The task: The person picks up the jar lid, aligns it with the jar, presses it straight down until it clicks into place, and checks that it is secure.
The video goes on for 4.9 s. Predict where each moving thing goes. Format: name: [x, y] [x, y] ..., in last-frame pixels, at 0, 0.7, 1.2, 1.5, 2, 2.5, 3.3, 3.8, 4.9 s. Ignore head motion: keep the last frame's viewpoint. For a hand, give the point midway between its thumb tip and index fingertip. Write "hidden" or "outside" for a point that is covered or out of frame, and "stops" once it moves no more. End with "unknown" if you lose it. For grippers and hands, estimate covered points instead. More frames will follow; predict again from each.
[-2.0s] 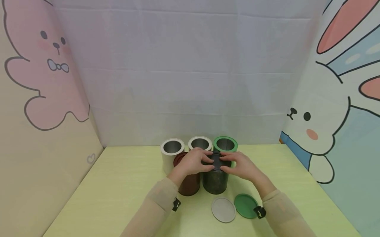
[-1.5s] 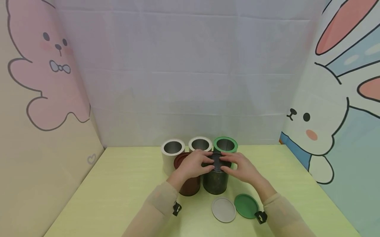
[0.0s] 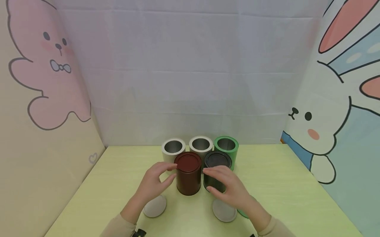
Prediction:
white round jar lid: [155, 206] [155, 206] [155, 206] [155, 206] [155, 206] [155, 206] [154, 205] [154, 207] [158, 192]
left hand: [175, 172] [161, 187] [157, 196] [156, 200] [152, 204] [151, 205] [149, 208] [150, 210] [152, 196]
right hand: [204, 180] [182, 197] [175, 206] [172, 208] [164, 210] [161, 206] [159, 209] [160, 209] [164, 195]

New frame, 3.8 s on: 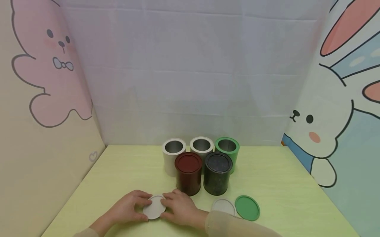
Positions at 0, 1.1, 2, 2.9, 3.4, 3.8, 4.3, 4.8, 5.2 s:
white round jar lid: [154, 207] [159, 191] [171, 170] [179, 150] [176, 144] [174, 143] [174, 144] stops
left hand: [150, 210] [152, 196] [164, 174] [173, 153] [170, 147] stops
right hand: [159, 209] [165, 195] [177, 172] [185, 153] [181, 146] [179, 145] [178, 148] [178, 150] [177, 147]

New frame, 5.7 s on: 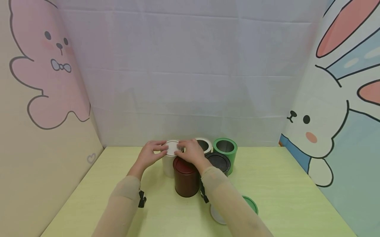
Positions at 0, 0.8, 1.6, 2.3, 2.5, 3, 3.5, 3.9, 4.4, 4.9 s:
right hand: [175, 149] [175, 150] [175, 150] [175, 151] [175, 150] [175, 151] [175, 151] [175, 151] [177, 148] [183, 155]

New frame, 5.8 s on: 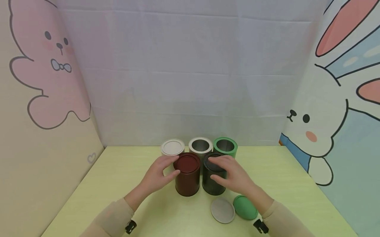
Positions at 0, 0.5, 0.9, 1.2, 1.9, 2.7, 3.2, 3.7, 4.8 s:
white round jar lid: [223, 211] [223, 211] [223, 211] [223, 211] [223, 211] [223, 211] [222, 209] [221, 210] [225, 198]
left hand: [178, 165] [187, 171] [198, 183] [207, 193] [218, 208] [218, 212] [217, 213] [217, 212] [219, 200]
right hand: [209, 168] [222, 174] [227, 182] [229, 189] [229, 205] [228, 210] [226, 211] [226, 211] [232, 201]

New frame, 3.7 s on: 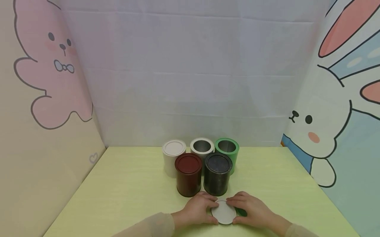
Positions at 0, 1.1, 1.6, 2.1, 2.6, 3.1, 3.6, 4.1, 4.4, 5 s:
white round jar lid: [224, 212] [228, 201] [228, 195] [226, 187] [219, 175] [209, 161] [204, 151] [203, 144] [202, 141] [201, 140]
left hand: [218, 213] [221, 201] [220, 196] [218, 188] [211, 177] [202, 162] [198, 152] [197, 145] [196, 141] [196, 141]
right hand: [228, 212] [233, 202] [233, 196] [231, 188] [223, 176] [214, 162] [210, 152] [208, 146] [207, 143] [206, 142]

